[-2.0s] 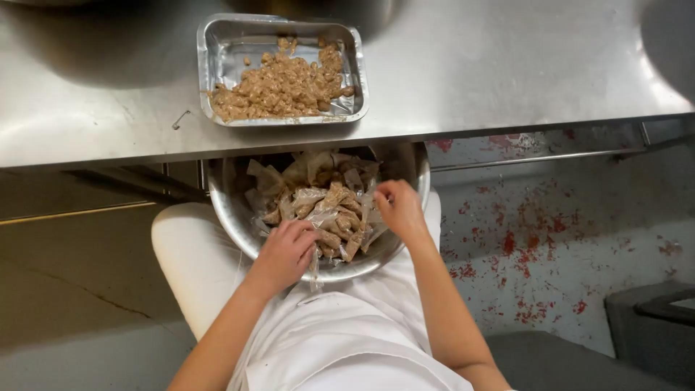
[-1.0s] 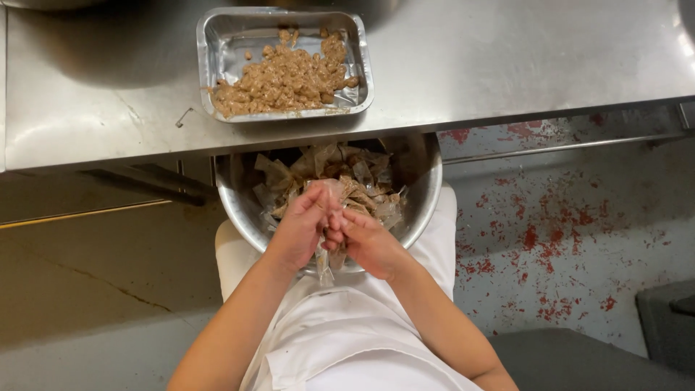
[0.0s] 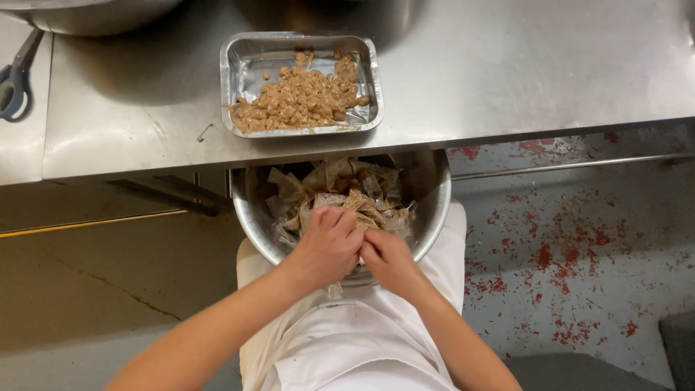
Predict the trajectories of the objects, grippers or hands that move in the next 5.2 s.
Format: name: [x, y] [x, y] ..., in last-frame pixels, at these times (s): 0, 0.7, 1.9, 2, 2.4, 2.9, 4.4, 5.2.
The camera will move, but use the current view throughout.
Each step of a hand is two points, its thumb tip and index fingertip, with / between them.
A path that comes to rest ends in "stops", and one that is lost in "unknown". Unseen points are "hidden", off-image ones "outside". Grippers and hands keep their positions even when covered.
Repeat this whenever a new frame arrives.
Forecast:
plastic-wrapped sausage: [361, 241] [342, 233] [328, 233] [327, 223] [336, 226] [355, 230] [394, 236] hidden
left hand: [356, 246]/[350, 244] [336, 216]/[345, 224] [196, 166]/[209, 160] [237, 176]/[247, 173] [322, 220]/[335, 217] [216, 141]/[215, 143] [379, 172]/[379, 168] [309, 235]/[310, 225]
right hand: [362, 246]/[364, 255] [345, 222]/[346, 230] [351, 219]/[346, 223] [352, 210]/[347, 214] [349, 215]/[346, 217] [372, 227]/[371, 225] [404, 218]/[397, 215] [324, 240]/[315, 237]

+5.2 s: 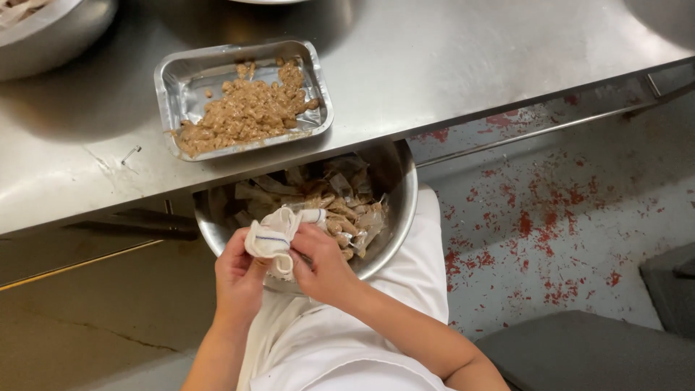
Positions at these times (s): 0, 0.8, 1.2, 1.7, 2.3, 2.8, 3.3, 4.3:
white cloth with blue stripe: [276, 237] [239, 243] stops
plastic-wrapped sausage: hidden hidden [345, 195] [324, 272] [333, 241] [380, 216] [320, 233] [319, 256]
left hand: [270, 249]/[271, 238] [132, 107]/[61, 39] [341, 207]/[337, 184] [282, 180]/[293, 205] [319, 239]/[328, 211] [279, 172]/[281, 171] [306, 223]/[316, 226] [312, 251]/[312, 248]
right hand: [285, 251]/[275, 250] [350, 196]/[360, 190] [357, 182]/[346, 189] [322, 242]/[319, 252] [322, 230]/[312, 234] [375, 219]/[370, 229] [315, 223]/[323, 230] [322, 249]/[323, 240]

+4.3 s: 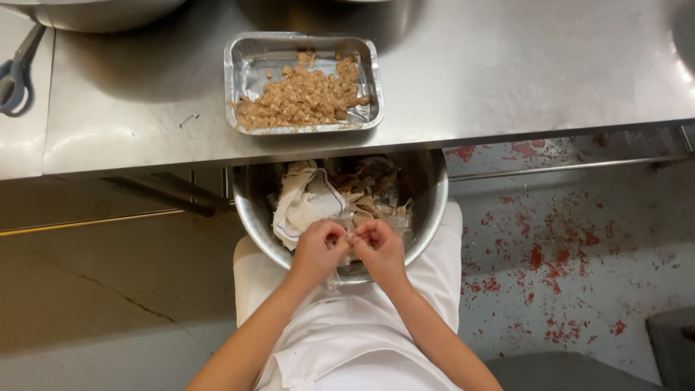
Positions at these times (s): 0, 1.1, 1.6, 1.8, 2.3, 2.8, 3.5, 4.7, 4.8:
white cloth with blue stripe: [305, 204] [310, 208] [291, 225] stops
plastic-wrapped sausage: [350, 245] [340, 238] [347, 205] [284, 114] hidden hidden hidden hidden hidden
plastic-wrapped sausage: hidden hidden hidden hidden [380, 194] [349, 267] [357, 244] [353, 224] [348, 229]
left hand: [344, 240]/[344, 237] [337, 216]/[337, 231] [364, 229]/[354, 183] [277, 133]/[281, 118] [360, 204]/[357, 193] [315, 176]/[325, 195] [343, 236]/[349, 227] [337, 222]/[323, 186] [347, 220]/[358, 231]
right hand: [354, 239]/[356, 231] [339, 237]/[342, 242] [366, 185]/[357, 176] [365, 162]/[374, 165] [386, 186]/[376, 191] [351, 237]/[347, 246] [351, 242]/[352, 250] [354, 218]/[357, 226] [343, 216]/[345, 217]

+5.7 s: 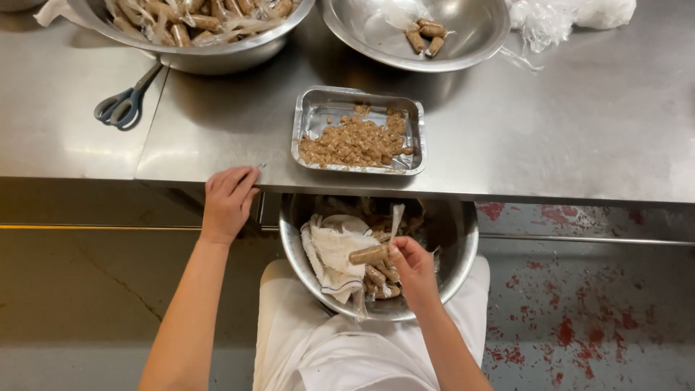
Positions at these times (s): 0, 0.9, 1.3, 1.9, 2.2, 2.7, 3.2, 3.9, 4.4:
white cloth with blue stripe: [336, 255] [336, 255] [336, 255] [336, 255] [343, 250] [365, 243] [330, 227] stops
metal safety pin: [258, 167] [241, 145] stops
plastic-wrapped sausage: [369, 254] [386, 258] [390, 277] [385, 286] [378, 295] [368, 285] [375, 227] hidden hidden
plastic-wrapped sausage: hidden hidden hidden hidden hidden hidden hidden [425, 278] [409, 266]
left hand: [258, 188]/[257, 171] [317, 182]/[323, 180] [385, 274]/[384, 274] [379, 276]/[381, 275] [364, 248]/[367, 236] [350, 244]/[356, 260] [370, 247]/[381, 225] [437, 236]/[442, 248] [416, 242]/[420, 257]
right hand: [392, 246]/[388, 247] [405, 258]/[403, 257] [391, 270]/[390, 262] [393, 275]/[384, 270] [380, 272]/[374, 270] [366, 285]/[361, 290] [416, 250]/[417, 242] [431, 258]/[421, 253] [409, 262]/[398, 253]

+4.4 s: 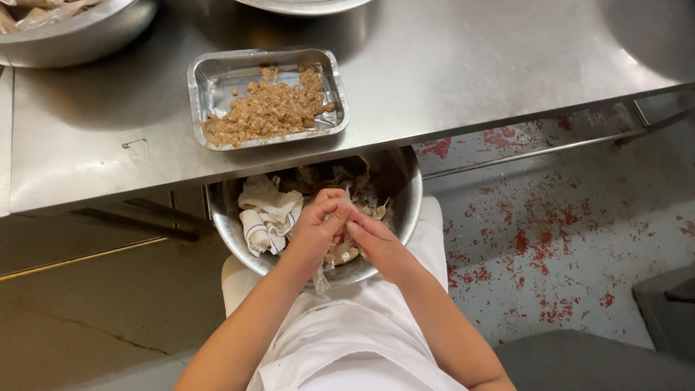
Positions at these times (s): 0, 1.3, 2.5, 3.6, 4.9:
plastic-wrapped sausage: [347, 230] [414, 242] [294, 258] [310, 223] [334, 244]
left hand: [347, 204]/[357, 218] [271, 128]/[271, 125] [298, 223]/[304, 227] [296, 206]/[293, 201] [326, 236]/[325, 237]
right hand: [347, 225]/[335, 219] [412, 226]/[401, 242] [305, 242]/[306, 239] [327, 214]/[326, 213] [334, 234]/[334, 230]

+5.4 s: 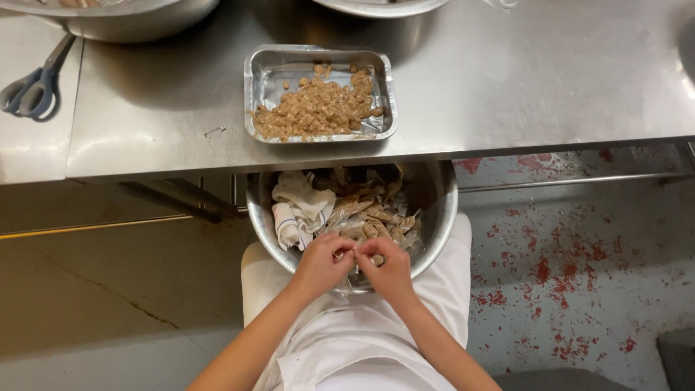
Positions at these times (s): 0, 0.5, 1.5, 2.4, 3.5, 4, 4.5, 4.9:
white cloth with blue stripe: [300, 209] [300, 209] [307, 207] [314, 214] stops
plastic-wrapped sausage: hidden hidden hidden [359, 253] [408, 230] [355, 231] [356, 252] [354, 253]
left hand: [353, 255]/[356, 249] [336, 206]/[339, 202] [311, 222]/[319, 207] [323, 169]/[325, 170] [230, 168]/[247, 135] [334, 215]/[342, 236] [347, 244]/[351, 245] [347, 249]/[350, 242]
right hand: [354, 255]/[359, 252] [358, 239]/[351, 243] [352, 214]/[348, 205] [354, 227]/[349, 237] [405, 223]/[401, 229] [359, 210]/[353, 215] [355, 242]/[353, 239] [354, 245]/[359, 239]

